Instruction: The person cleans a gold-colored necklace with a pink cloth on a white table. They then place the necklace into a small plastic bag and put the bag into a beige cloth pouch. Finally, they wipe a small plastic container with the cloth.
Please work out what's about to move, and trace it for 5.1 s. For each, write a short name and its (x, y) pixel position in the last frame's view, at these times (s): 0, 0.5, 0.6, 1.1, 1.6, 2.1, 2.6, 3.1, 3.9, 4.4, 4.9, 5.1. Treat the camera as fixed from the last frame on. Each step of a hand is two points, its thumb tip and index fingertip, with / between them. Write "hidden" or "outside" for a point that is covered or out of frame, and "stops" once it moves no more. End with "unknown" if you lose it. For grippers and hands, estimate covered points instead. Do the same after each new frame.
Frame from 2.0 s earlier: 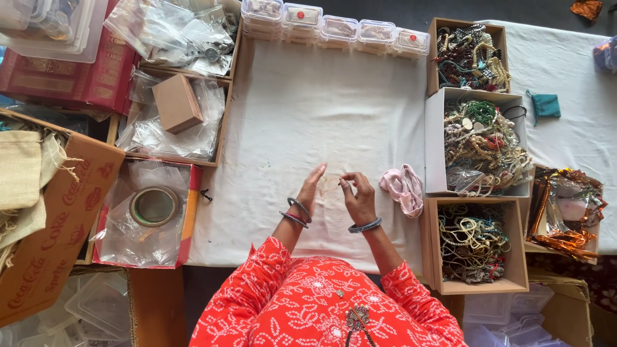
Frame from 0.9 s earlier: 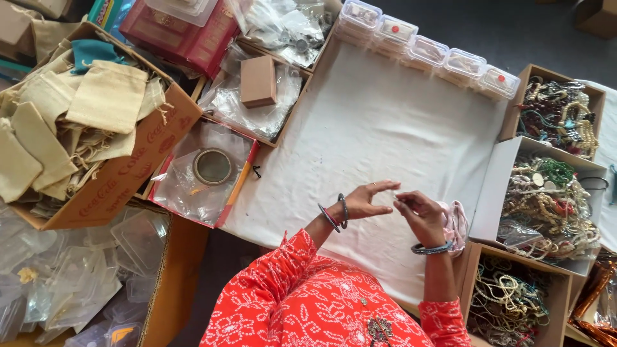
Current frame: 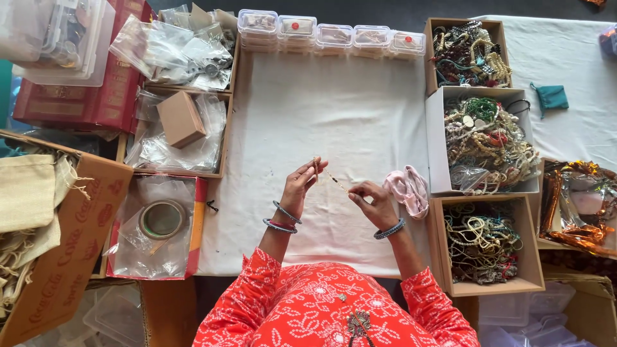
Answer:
gold necklace: (334, 179) (343, 180) (344, 178) (328, 177) (340, 179) (332, 171) (338, 183) (341, 186) (338, 185) (335, 181) (335, 165) (335, 160)
left hand: (311, 168)/(320, 158) (338, 182)/(347, 184) (340, 185)/(346, 186) (318, 169)/(325, 161) (339, 184)/(342, 185) (322, 172)/(332, 165) (341, 192)/(341, 186) (339, 191)/(341, 190) (338, 190)/(340, 187) (335, 181)/(332, 176) (332, 167)/(330, 164) (331, 165)/(329, 161)
right hand: (350, 196)/(351, 192) (348, 175)/(348, 173) (349, 174)/(349, 172) (340, 199)/(340, 192) (343, 179)/(342, 169) (340, 190)/(340, 182) (344, 185)/(339, 172) (345, 185)/(344, 177) (338, 194)/(338, 174) (340, 180)/(341, 169) (340, 165)/(341, 158) (340, 161)/(340, 156)

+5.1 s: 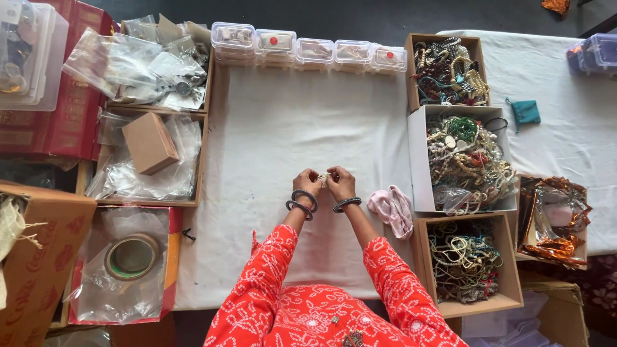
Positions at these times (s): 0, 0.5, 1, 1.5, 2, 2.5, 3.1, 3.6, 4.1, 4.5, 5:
small clear plastic bag: hidden hidden hidden hidden (118, 258) (100, 275) (246, 225) (287, 214) (302, 227) stops
left hand: (320, 179)/(317, 176) (291, 204)/(289, 204) (238, 269)/(229, 258) (111, 300)/(108, 293) (117, 260)/(97, 260) (104, 269)/(105, 271) (220, 216)/(223, 215) (266, 214)/(247, 204) (316, 252)/(306, 207) (316, 241)/(307, 198) (314, 238)/(308, 195)
right hand: (328, 176)/(328, 170) (341, 180)/(343, 174) (343, 201)/(342, 197) (337, 201)/(343, 188) (335, 204)/(342, 191) (334, 204)/(340, 191) (278, 223)/(272, 218) (309, 216)/(306, 216) (308, 227)/(306, 228) (316, 219)/(310, 219) (311, 219)/(305, 219)

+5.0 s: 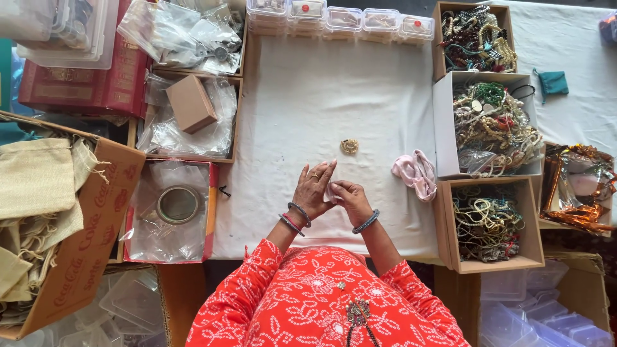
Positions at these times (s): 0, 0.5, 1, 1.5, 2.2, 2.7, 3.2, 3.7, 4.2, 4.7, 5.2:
gold necklace: (349, 147) (349, 147) (349, 147) (349, 147) (349, 147) (349, 147) (345, 148) (346, 151) (351, 154) (357, 151) (335, 171)
small clear plastic bag: (331, 190) (327, 175) (325, 178) (329, 179) (327, 176) (313, 173) (312, 174) (311, 175) (313, 176) (321, 170) (328, 172)
left hand: (338, 203)/(334, 159) (330, 173)/(325, 174) (320, 173)/(317, 177) (336, 197)/(331, 159) (336, 194)/(327, 163) (330, 183)/(312, 159) (329, 183)/(311, 161) (328, 183)/(310, 161) (330, 185)/(311, 161) (337, 183)/(321, 156) (343, 188)/(329, 155)
right hand: (335, 186)/(329, 186) (332, 173)/(332, 173) (336, 176)/(333, 173) (337, 181)/(329, 171) (327, 180)/(323, 178) (359, 148)/(360, 144) (350, 142)/(354, 141) (351, 149)/(356, 148) (357, 150)/(361, 147) (367, 151)/(365, 146) (341, 167)/(339, 164)

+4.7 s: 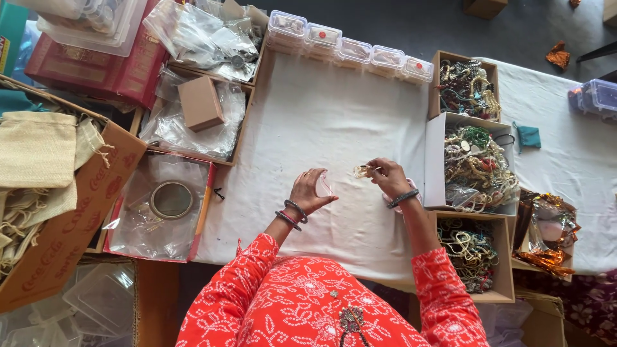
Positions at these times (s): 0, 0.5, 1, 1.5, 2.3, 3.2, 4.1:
gold necklace: (362, 171) (342, 186) (344, 182) (339, 191) (329, 193) (325, 200) (337, 174)
small clear plastic bag: (324, 184) (331, 188) (333, 190) (335, 193) (332, 189) (330, 196) (346, 173)
left hand: (337, 199)/(325, 170) (344, 204)/(334, 171) (344, 206)/(334, 173) (344, 207)/(336, 177) (341, 206)/(329, 162) (328, 186)/(329, 187) (282, 216)/(281, 216)
right hand: (369, 172)/(367, 167) (345, 184)/(343, 181) (348, 179)/(346, 174) (342, 189)/(341, 184) (338, 194)/(340, 183) (339, 194)/(338, 196) (359, 175)/(359, 173)

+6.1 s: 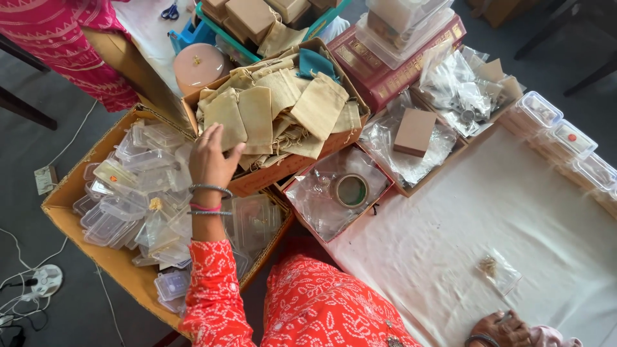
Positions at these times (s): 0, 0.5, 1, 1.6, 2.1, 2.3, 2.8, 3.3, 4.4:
beige cloth pouch: (255, 116) (255, 116) (255, 116) (275, 100) (268, 98) (259, 100) (401, 192) (443, 233) (433, 257)
beige cloth pouch: (224, 118) (188, 99) (239, 93) (236, 105) stops
left hand: (239, 140)/(220, 124) (174, 117)/(181, 111) (208, 95)/(212, 84) (288, 115)/(266, 83) (274, 101)/(266, 105) (260, 105)/(260, 109) (399, 201)/(395, 202) (443, 240)/(438, 239) (429, 286)/(462, 237)

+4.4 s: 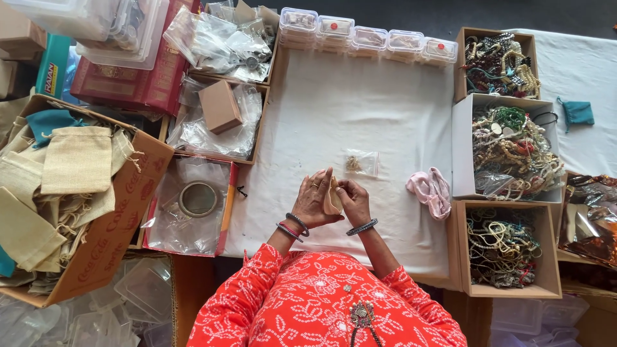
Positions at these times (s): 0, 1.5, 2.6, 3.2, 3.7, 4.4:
gold necklace: (353, 164) (353, 164) (371, 180) hidden hidden hidden
small clear plastic bag: (362, 163) (363, 162) (371, 177) (366, 176) (372, 179) hidden
left hand: (343, 220)/(329, 168) (334, 204)/(321, 167) (338, 208)/(325, 171) (336, 211)/(326, 173) (338, 210)/(328, 172) (343, 214)/(340, 176)
right hand: (337, 188)/(335, 185) (373, 167)/(379, 166) (377, 178)/(379, 175) (368, 183)/(379, 176) (371, 183)/(376, 176) (350, 200)/(351, 194)

